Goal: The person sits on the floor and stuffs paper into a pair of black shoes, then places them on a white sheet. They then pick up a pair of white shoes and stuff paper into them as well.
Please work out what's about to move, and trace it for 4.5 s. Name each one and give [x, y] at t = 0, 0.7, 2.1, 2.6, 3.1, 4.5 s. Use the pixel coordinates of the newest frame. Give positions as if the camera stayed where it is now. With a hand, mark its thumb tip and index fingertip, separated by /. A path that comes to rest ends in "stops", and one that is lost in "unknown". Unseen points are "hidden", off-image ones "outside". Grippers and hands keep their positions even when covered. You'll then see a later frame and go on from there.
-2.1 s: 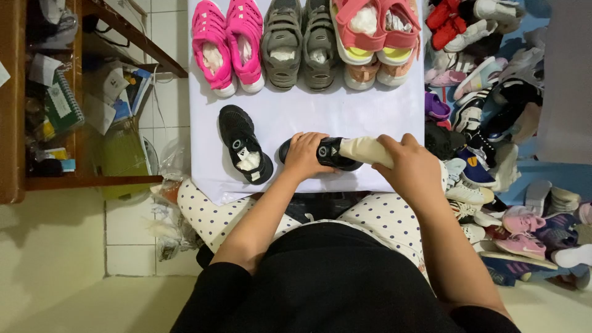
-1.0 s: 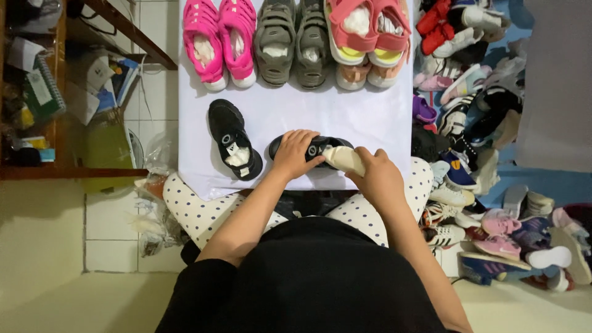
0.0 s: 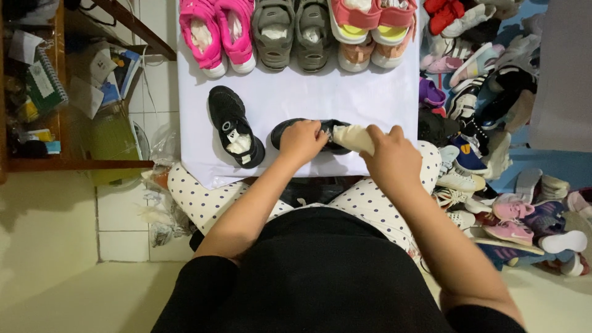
black shoe with round dial: [313, 136] [316, 136] [317, 138] [315, 141] [318, 148] [321, 145]
wad of cream stuffing paper: [353, 139] [342, 137] [332, 135] [334, 141] [344, 153] hidden
left hand: [324, 135]/[314, 139] [323, 164]/[316, 117] [319, 158]/[316, 123] [309, 160]/[320, 127] [314, 168]/[324, 133] [332, 164]/[330, 131]
right hand: [364, 156]/[370, 131] [348, 151]/[343, 128] [323, 139]/[329, 126] [325, 147]/[334, 133] [346, 171]/[341, 144] [338, 154]/[336, 151]

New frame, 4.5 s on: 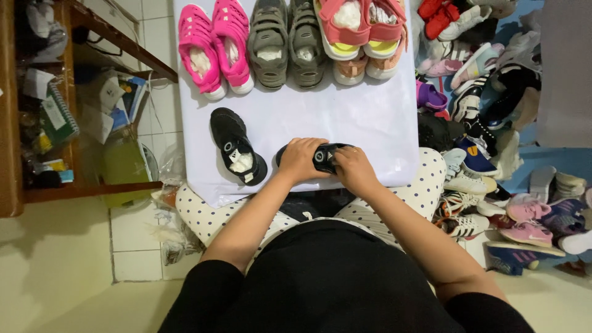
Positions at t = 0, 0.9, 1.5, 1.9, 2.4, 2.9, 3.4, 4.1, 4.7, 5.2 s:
left hand: [332, 175]/[327, 142] [333, 178]/[328, 143] [331, 177]/[329, 143] [324, 175]/[328, 144] [328, 178]/[325, 144] [327, 177]/[326, 142] [330, 174]/[328, 142] [345, 140]/[343, 137] [343, 139]/[343, 142] [345, 135]/[336, 145]
right hand: [338, 164]/[336, 162] [340, 196]/[340, 164] [337, 195]/[335, 167] [325, 190]/[332, 168] [343, 176]/[348, 152] [329, 189]/[335, 165] [329, 182]/[335, 167] [325, 177]/[326, 153] [329, 180]/[331, 158] [338, 178]/[332, 164]

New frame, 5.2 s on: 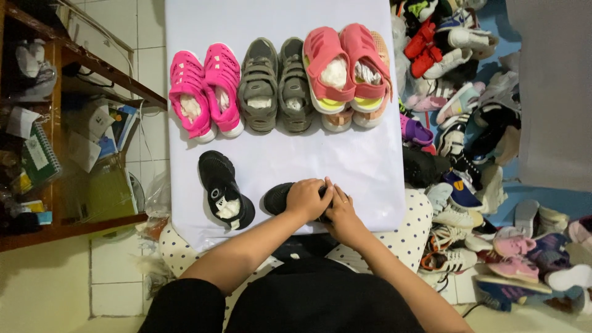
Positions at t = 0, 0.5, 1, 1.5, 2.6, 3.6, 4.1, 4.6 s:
black shoe with round dial: [302, 200] [300, 200] [303, 204] [306, 199] [313, 200] [329, 185] stops
black shoe with round dial: [225, 190] [225, 190] [225, 190] [224, 190] [249, 189] [295, 184] stops
left hand: [332, 187]/[323, 194] [330, 191]/[323, 192] [320, 187]/[323, 183] [219, 215]/[200, 202] [252, 221]/[235, 204] [295, 217]/[275, 186] [303, 205]/[280, 180] [306, 203]/[283, 172]
right hand: [325, 226]/[319, 211] [326, 223]/[316, 203] [329, 220]/[326, 213] [328, 220]/[329, 210] [335, 203]/[328, 185] [345, 206]/[347, 192] [337, 209]/[348, 189] [336, 207]/[347, 187]

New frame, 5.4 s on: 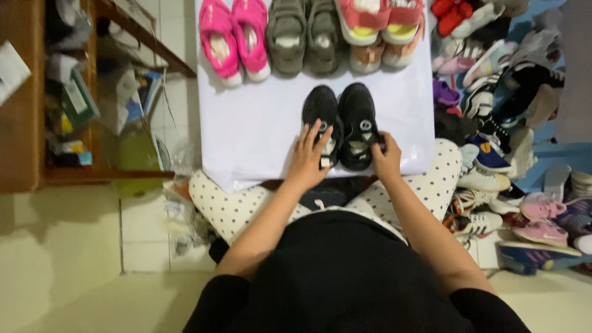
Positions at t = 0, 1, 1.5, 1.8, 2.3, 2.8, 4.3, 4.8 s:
black shoe with round dial: [358, 126] [364, 128] [369, 131] [367, 131] [363, 124] stops
wad of cream stuffing paper: [358, 148] [367, 140] [373, 140] [370, 144] [366, 150] [359, 147] stops
left hand: [327, 166]/[331, 127] [256, 174]/[238, 178] unknown
right hand: [375, 143]/[377, 132] [383, 138]/[381, 128] [389, 138]/[385, 127] [386, 142]/[382, 128] [386, 145]/[389, 135] [378, 143]/[381, 133] [378, 139]/[375, 133] [378, 138]/[375, 133]

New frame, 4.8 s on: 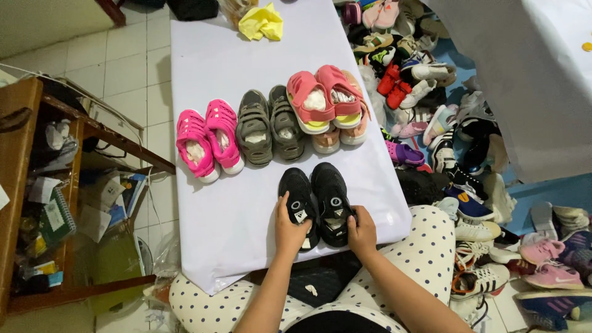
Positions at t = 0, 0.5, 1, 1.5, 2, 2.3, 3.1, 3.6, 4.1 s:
left hand: [310, 222]/[286, 192] [307, 221]/[287, 192] [305, 222]/[287, 193] [304, 222]/[288, 194] [321, 231]/[292, 187] [339, 186]/[328, 160] [337, 180]/[322, 161] stops

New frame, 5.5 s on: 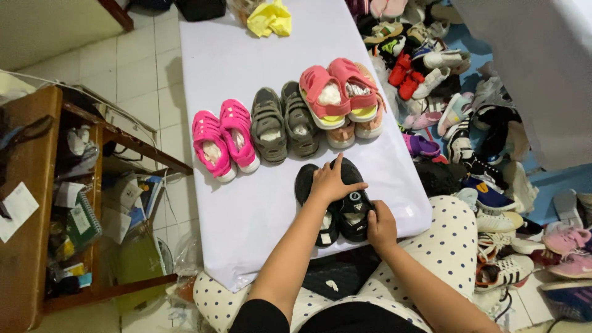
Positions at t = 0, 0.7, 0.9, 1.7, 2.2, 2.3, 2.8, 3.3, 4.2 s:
black shoe with round dial: [352, 199] [352, 201] [352, 201] [348, 200] [349, 200] [349, 200] [350, 201] [349, 199] [319, 184]
black shoe with round dial: [315, 205] [315, 207] [316, 207] [315, 205] [305, 208] [289, 190] [261, 113] stops
wad of cream stuffing paper: [353, 218] [354, 221] [354, 218] [353, 219] [354, 220] [355, 218] [354, 219] [355, 218] [333, 202]
left hand: [368, 183]/[340, 153] [365, 179]/[338, 156] [350, 171]/[335, 152] [332, 243]/[317, 231] [313, 244]/[299, 237] [298, 230]/[281, 224] [264, 136]/[253, 121] [258, 152]/[235, 135] [272, 200]/[265, 190]
right hand: [371, 210]/[366, 204] [372, 210]/[367, 204] [372, 210]/[368, 201] [348, 234]/[364, 206] [347, 235]/[365, 206] [348, 234]/[366, 206] [348, 233]/[366, 206] [347, 231]/[365, 205] [331, 219]/[345, 209]

